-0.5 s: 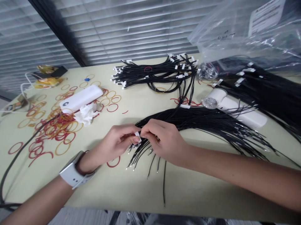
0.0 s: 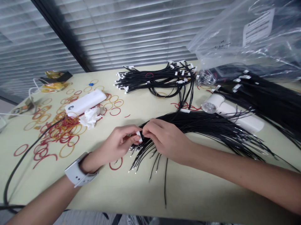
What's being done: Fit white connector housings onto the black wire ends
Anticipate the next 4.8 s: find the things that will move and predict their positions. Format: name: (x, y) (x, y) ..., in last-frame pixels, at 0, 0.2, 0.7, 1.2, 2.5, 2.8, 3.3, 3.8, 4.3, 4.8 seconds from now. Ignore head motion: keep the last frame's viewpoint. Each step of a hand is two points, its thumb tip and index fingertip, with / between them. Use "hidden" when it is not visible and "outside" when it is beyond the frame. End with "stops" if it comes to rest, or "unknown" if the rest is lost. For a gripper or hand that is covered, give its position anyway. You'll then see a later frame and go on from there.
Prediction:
wide black wire harness with white connector: (142, 135) (140, 132) (138, 127) (138, 127) (139, 127) (140, 126) (139, 127) (140, 128) stops
left hand: (140, 137)/(142, 140) (139, 133)/(141, 133) (136, 128)/(137, 127) (136, 128)/(139, 127) (137, 128)/(141, 127) (137, 128)/(141, 127) (137, 129)/(141, 128) (137, 130)/(142, 129) stops
right hand: (150, 134)/(145, 136) (152, 130)/(146, 132) (159, 139)/(153, 144) (146, 139)/(147, 140) (153, 130)/(154, 134) (153, 131)/(154, 134) (153, 130)/(154, 134) (152, 132)/(151, 135) (151, 133)/(149, 135) (151, 134)/(149, 137)

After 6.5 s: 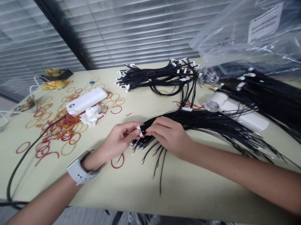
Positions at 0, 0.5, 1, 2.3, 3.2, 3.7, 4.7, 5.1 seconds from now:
wide black wire harness with white connector: (143, 129) (144, 131) (144, 131) (168, 68) (171, 65) (190, 50) (248, 61) (257, 62)
left hand: (143, 131)/(147, 128) (142, 132)/(147, 129) (142, 133)/(147, 130) (173, 125)/(165, 132) (174, 123)/(173, 123) (196, 131)/(183, 111) (184, 125)/(182, 105) (184, 126)/(185, 112)
right hand: (151, 132)/(148, 134) (150, 133)/(147, 135) (151, 133)/(147, 136) (171, 75)/(177, 82) (179, 72)/(178, 77) (199, 53)/(202, 63) unknown

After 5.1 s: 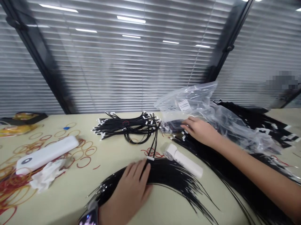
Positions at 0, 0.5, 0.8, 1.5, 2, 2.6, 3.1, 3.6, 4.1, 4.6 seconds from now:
thin black wire harness with white connectors: (155, 139) (161, 125) (172, 89) (134, 147) (132, 150) (132, 151) (131, 152) (134, 150) (129, 149) (134, 148)
bundle of loose black wires with metal tips: (158, 173) (158, 173) (158, 173) (158, 173) (151, 177) (146, 179) (146, 179) (146, 179) (145, 170) (138, 154)
red rubber band: outside outside outside outside outside outside outside (98, 160) (114, 150) (114, 150)
left hand: (150, 182)/(150, 165) (153, 182)/(156, 175) (142, 193)/(134, 161) (102, 162)/(107, 159) (101, 169)/(104, 166) (102, 171)/(106, 167) (101, 170)/(105, 169) (97, 170)/(103, 164) (95, 167)/(98, 155) (101, 169)/(104, 162)
right hand: (181, 126)/(181, 126) (155, 111)/(158, 114) (168, 84)/(164, 86) (133, 145)/(125, 144) outside/(85, 215) outside outside (99, 171)/(89, 171) (161, 175)/(148, 168) (150, 158)/(139, 154)

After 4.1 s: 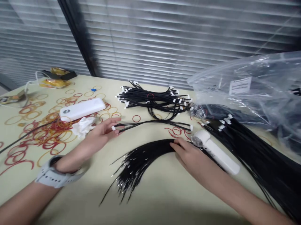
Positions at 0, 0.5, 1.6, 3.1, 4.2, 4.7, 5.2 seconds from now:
thin black wire harness with white connectors: (153, 122) (159, 121) (169, 124) stops
bundle of loose black wires with metal tips: (168, 146) (163, 130) (171, 132) stops
left hand: (121, 130)/(123, 119) (126, 133)/(128, 128) (136, 141)/(138, 136) (136, 143)/(140, 136) (132, 140)/(135, 135) (133, 139)/(135, 134) (133, 142)/(137, 138)
right hand: (185, 156)/(171, 145) (175, 136)/(163, 129) (145, 140)/(141, 141) (144, 145)/(140, 145) (149, 139)/(146, 141) (149, 141)/(148, 144) (149, 141)/(147, 143)

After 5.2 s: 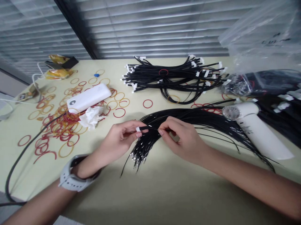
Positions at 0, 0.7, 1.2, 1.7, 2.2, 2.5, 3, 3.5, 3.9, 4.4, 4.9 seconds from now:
thin black wire harness with white connectors: (188, 109) (193, 111) (195, 109) (192, 109) stops
left hand: (144, 133)/(147, 128) (155, 146)/(157, 141) (153, 142)/(156, 135) (145, 136)/(151, 128) (144, 137)/(150, 129) (146, 139)/(153, 132) (144, 139)/(152, 133) stops
right hand: (163, 131)/(161, 134) (158, 140)/(158, 147) (161, 139)/(158, 143) (159, 136)/(157, 138) (158, 137)/(157, 139) (159, 137)/(157, 139) (159, 137)/(158, 140) (158, 139)/(158, 143) stops

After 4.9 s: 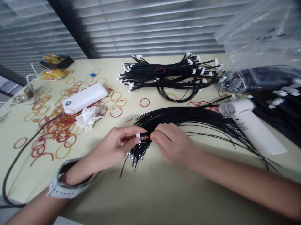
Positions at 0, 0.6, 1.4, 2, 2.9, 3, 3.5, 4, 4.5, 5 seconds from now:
thin black wire harness with white connectors: (187, 108) (188, 108) (183, 107) (182, 107) (180, 106) (179, 106) (179, 106) (180, 106) (180, 107) (184, 108)
left hand: (141, 138)/(148, 134) (142, 141)/(149, 135) (136, 128)/(140, 121) (138, 130)/(141, 124) (133, 125)/(137, 120) (133, 125)/(137, 120) (134, 125)/(138, 119) (134, 125)/(138, 121) (135, 127)/(140, 122) (144, 138)/(146, 131)
right hand: (155, 137)/(156, 142) (154, 137)/(155, 142) (155, 138)/(154, 140) (154, 135)/(150, 135) (164, 128)/(163, 131) (164, 128)/(163, 131) (163, 129)/(163, 132) (163, 130)/(161, 133) (162, 129)/(161, 132) (153, 136)/(154, 140)

